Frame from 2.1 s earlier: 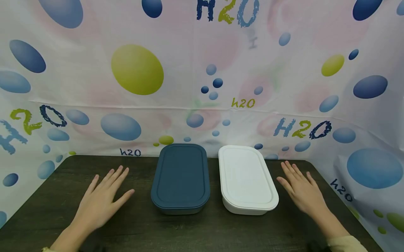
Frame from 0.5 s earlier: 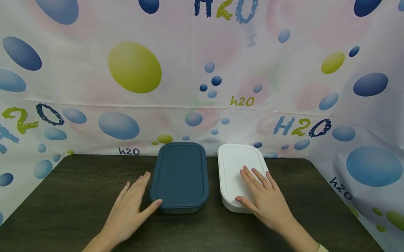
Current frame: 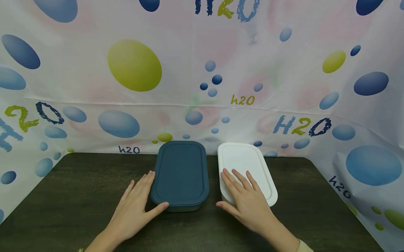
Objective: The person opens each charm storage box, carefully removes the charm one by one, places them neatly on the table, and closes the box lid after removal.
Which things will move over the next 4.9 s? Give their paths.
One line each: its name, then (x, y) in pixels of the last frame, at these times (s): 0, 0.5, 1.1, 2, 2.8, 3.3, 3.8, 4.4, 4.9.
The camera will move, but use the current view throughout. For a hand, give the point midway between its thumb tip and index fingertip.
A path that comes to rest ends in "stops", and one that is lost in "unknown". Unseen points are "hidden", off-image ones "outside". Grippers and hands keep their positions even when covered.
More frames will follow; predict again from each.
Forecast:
dark blue box lid: (181, 172) (181, 172) (181, 172) (181, 172) (181, 171) (181, 170) (178, 163) (173, 158) (170, 158)
right hand: (219, 189) (206, 190) (202, 192) (201, 191) unknown

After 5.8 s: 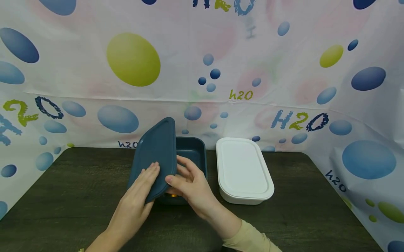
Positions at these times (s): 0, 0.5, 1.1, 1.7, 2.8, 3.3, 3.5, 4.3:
dark blue box lid: (155, 157) (147, 151) (124, 152) (101, 159) (78, 174) (74, 178) (74, 180) (68, 181)
left hand: (159, 179) (140, 174) (116, 180) (84, 180) (64, 186) (58, 190) (57, 192) (33, 207)
right hand: (168, 166) (157, 172) (136, 194) (126, 193) (110, 193) (103, 192) (100, 191) (87, 199)

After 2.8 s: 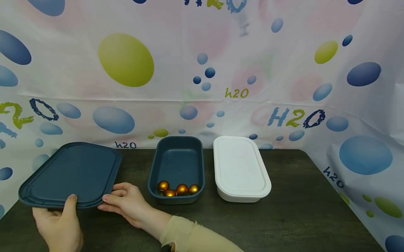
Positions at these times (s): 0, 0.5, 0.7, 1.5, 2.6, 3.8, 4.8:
dark blue box lid: (73, 175) (69, 179) (69, 181) (64, 183) stops
left hand: (59, 188) (53, 192) (53, 194) (29, 209) (36, 209) (84, 182) (146, 171)
right hand: (106, 193) (99, 193) (97, 192) (83, 201) (75, 210) (108, 183) (168, 169)

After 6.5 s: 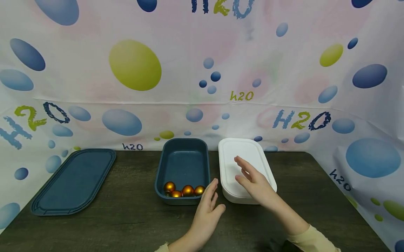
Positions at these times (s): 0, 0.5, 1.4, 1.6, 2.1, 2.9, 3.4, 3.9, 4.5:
white box lid: (246, 168) (246, 168) (246, 168) (245, 169) (245, 169) (245, 169) (245, 166) (245, 163) (242, 158)
left hand: (221, 190) (224, 189) (230, 183) stops
right hand: (235, 166) (251, 164) (264, 164) (264, 165) (265, 165) (265, 163) (266, 161) (266, 156) (264, 152)

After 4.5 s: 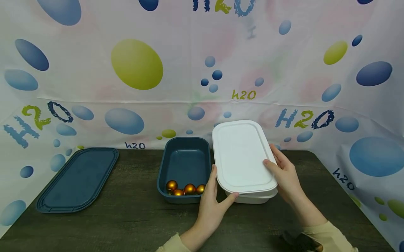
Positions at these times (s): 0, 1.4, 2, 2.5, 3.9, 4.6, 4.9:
white box lid: (243, 156) (234, 153) (222, 153) (219, 152) (213, 148) (202, 147) (200, 148)
left hand: (226, 177) (230, 182) (232, 184) (235, 184) (211, 179) (196, 176) (190, 176)
right hand: (266, 151) (260, 143) (246, 144) (243, 142) (220, 166) (207, 178) (210, 177)

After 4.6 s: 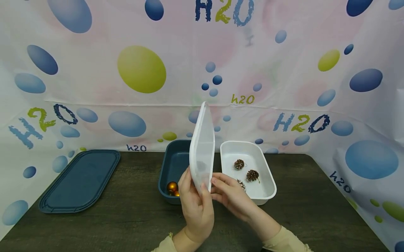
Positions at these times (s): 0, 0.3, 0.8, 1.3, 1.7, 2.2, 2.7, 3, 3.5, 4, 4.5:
white box lid: (203, 148) (201, 149) (197, 148) (192, 153) (186, 158) (181, 164) (169, 168) (158, 171) (143, 172) (129, 174) (126, 180)
left hand: (197, 175) (191, 175) (183, 174) (167, 179) (158, 181) (152, 186) (139, 192) (127, 195) (110, 198) (97, 197) (91, 197)
right hand: (207, 179) (210, 178) (216, 172) (218, 171) (215, 171) (212, 172) (201, 175) (189, 184) (172, 185) (158, 185) (152, 186)

